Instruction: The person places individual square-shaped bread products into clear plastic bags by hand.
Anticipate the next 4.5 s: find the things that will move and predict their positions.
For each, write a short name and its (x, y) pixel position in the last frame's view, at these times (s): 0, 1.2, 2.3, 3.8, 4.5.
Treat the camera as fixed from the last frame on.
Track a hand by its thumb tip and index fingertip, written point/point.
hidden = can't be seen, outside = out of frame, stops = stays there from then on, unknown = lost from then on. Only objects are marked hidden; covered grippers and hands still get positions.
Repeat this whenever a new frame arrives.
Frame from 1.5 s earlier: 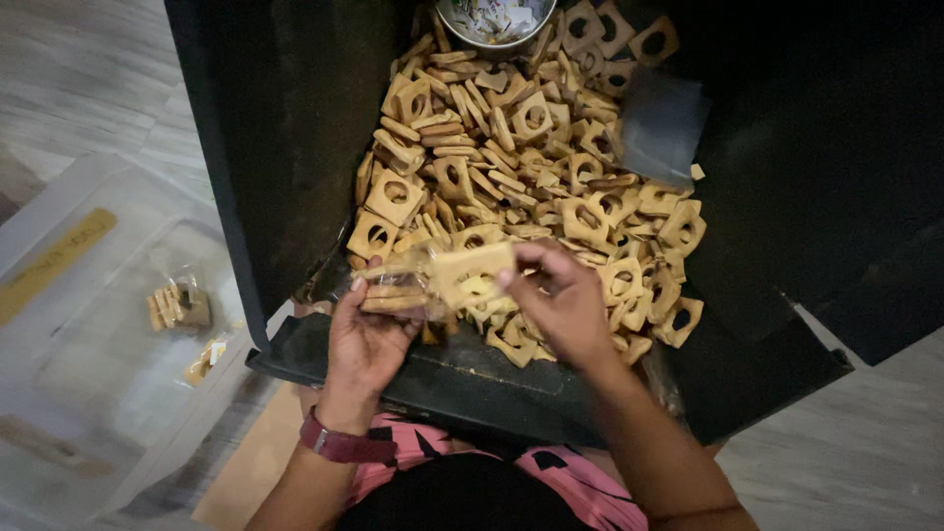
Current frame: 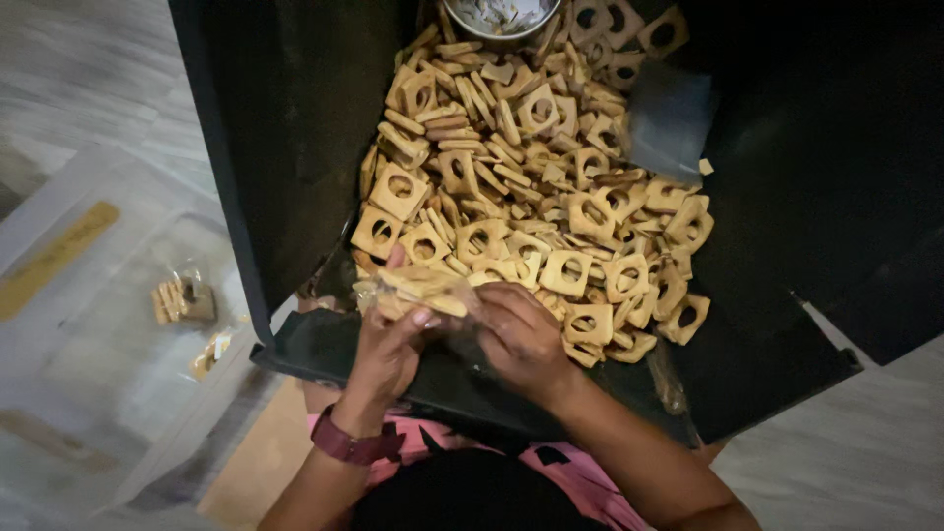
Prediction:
clear plastic bag of square biscuits: (417, 292) (446, 302) (459, 296) (423, 239) (411, 239)
left hand: (426, 317)/(398, 253) (428, 285)/(450, 272) (423, 281)/(448, 292) (393, 246)/(389, 231) (385, 239)/(380, 223)
right hand: (480, 326)/(470, 307) (487, 301)/(480, 288) (501, 328)/(494, 315) (470, 197)/(471, 212) outside

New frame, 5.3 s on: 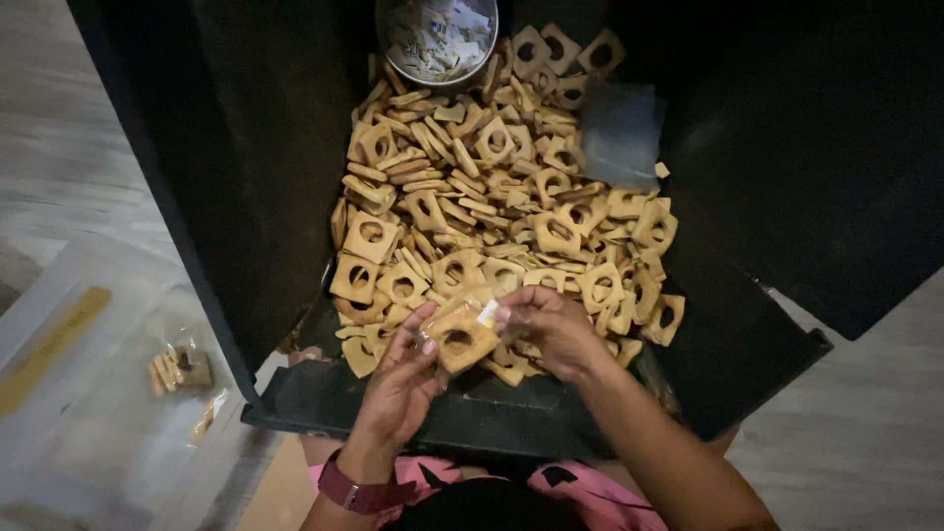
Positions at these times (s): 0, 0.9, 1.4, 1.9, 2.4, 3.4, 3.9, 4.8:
clear plastic bag of square biscuits: (460, 330) (467, 366) (489, 352) (371, 345) (154, 421) stops
clear plastic bag: hidden hidden hidden (640, 118) (542, 196) (478, 364) (448, 447) (382, 365)
left hand: (431, 341)/(434, 307) (427, 383)/(434, 345) (504, 402)/(459, 327) (398, 400)/(374, 345) (78, 398)/(12, 417) (468, 377)/(465, 371) (428, 395)/(424, 418) (383, 363)/(371, 326)
right hand: (507, 312)/(507, 308) (501, 291)/(487, 306) (555, 148)/(556, 135) (651, 151)/(649, 147) (549, 201)/(548, 193) (495, 378)/(492, 367) (469, 377)/(467, 381) (413, 441)/(394, 411)

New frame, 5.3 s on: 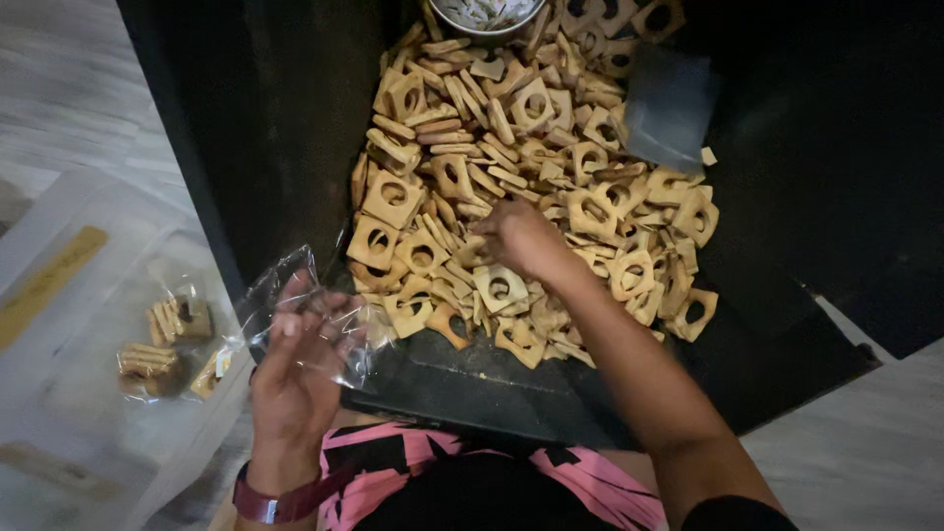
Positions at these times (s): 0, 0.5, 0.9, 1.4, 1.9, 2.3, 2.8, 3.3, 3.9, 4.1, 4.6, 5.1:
clear plastic bag: (307, 317) (326, 314) (341, 306) (359, 314) (374, 299) (398, 296) (412, 305) (417, 306) (416, 304) (408, 303) (412, 288) (437, 274)
stack of square biscuits: (392, 198) (404, 201) (513, 277) (532, 280) (516, 303) (515, 329) (489, 318) (474, 323) (467, 317) (455, 316) (462, 302) (461, 288)
left hand: (298, 317)/(309, 273) (322, 311)/(332, 272) (337, 307)/(349, 273) (338, 296)/(369, 276) (358, 282)/(384, 266) (380, 277)/(402, 258) (425, 303)/(419, 260) (430, 308)/(426, 263) (435, 312)/(441, 275) (459, 314)/(448, 267) (446, 306)/(477, 293) (473, 322)/(431, 288)
right hand: (476, 249)/(473, 226) (433, 254)/(427, 242) (526, 267)/(534, 264) (549, 274)/(551, 270) (533, 301)/(541, 296) (537, 318)/(520, 285) (515, 304)/(504, 284) (504, 319)/(506, 298) (497, 317)/(500, 298) (487, 326)/(488, 305) (489, 333)/(480, 308) (489, 322)/(487, 287)

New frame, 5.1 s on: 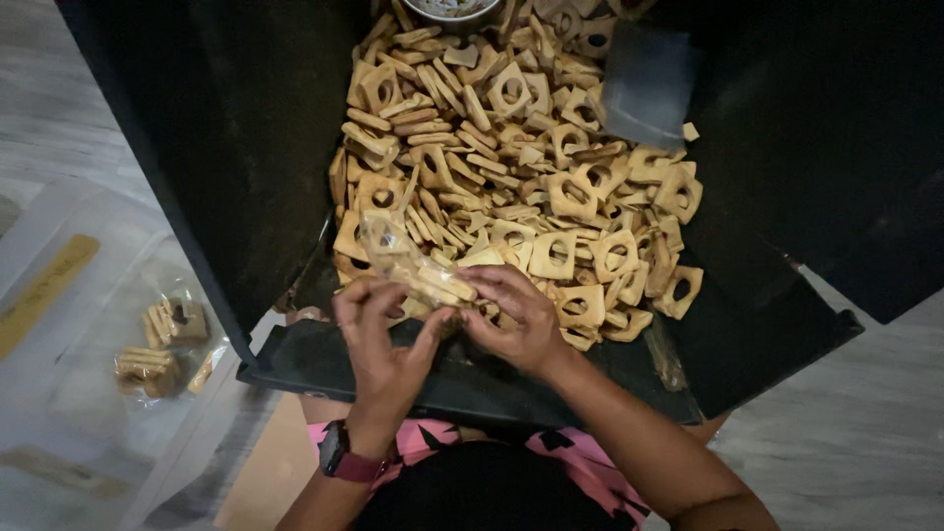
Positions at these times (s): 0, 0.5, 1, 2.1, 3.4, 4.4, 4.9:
clear plastic bag: (410, 268) (404, 286) (434, 276) (444, 308) (445, 313) (378, 290) (326, 288)
stack of square biscuits: (434, 282) (435, 279) (433, 267) (437, 304) (436, 308) (366, 292) (315, 288)
left hand: (448, 315)/(403, 283) (454, 314)/(448, 305) (456, 319)/(453, 312) (407, 294)/(430, 262) (416, 302)/(426, 269) (350, 296)/(348, 253) (286, 301)/(289, 262)
right hand: (466, 315)/(462, 280) (463, 305)/(464, 284) (463, 293)/(463, 267) (465, 317)/(461, 294) (466, 338)/(457, 327) (479, 229)/(465, 218) (420, 222)/(421, 214)

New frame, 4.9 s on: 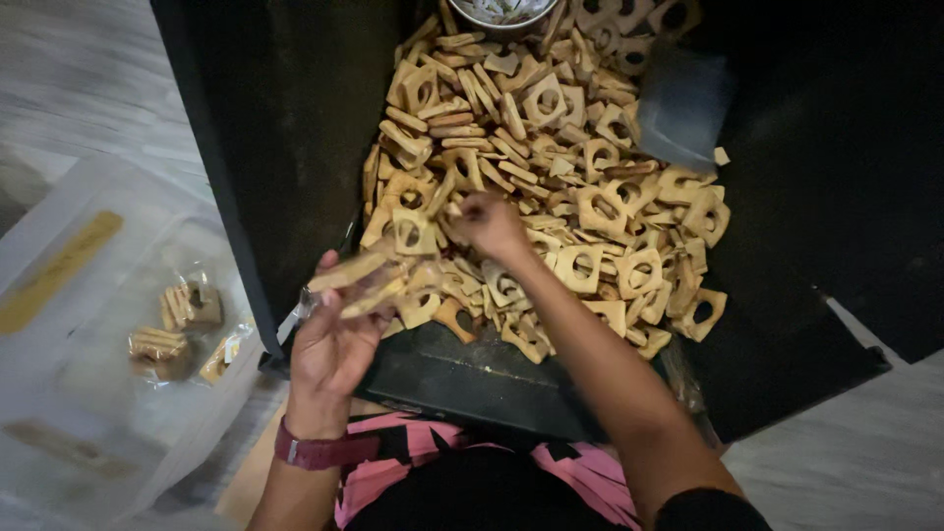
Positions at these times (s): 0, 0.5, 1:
clear plastic bag: (369, 283) (393, 277) (395, 277)
stack of square biscuits: (358, 283) (393, 278) (394, 277)
square biscuit with round hole: (415, 232) (515, 281) (516, 285)
left hand: (331, 294)/(334, 255) (354, 282)/(363, 246) (359, 283)/(362, 256)
right hand: (459, 223)/(460, 215) (532, 285)/(527, 277) (538, 308)/(554, 311)

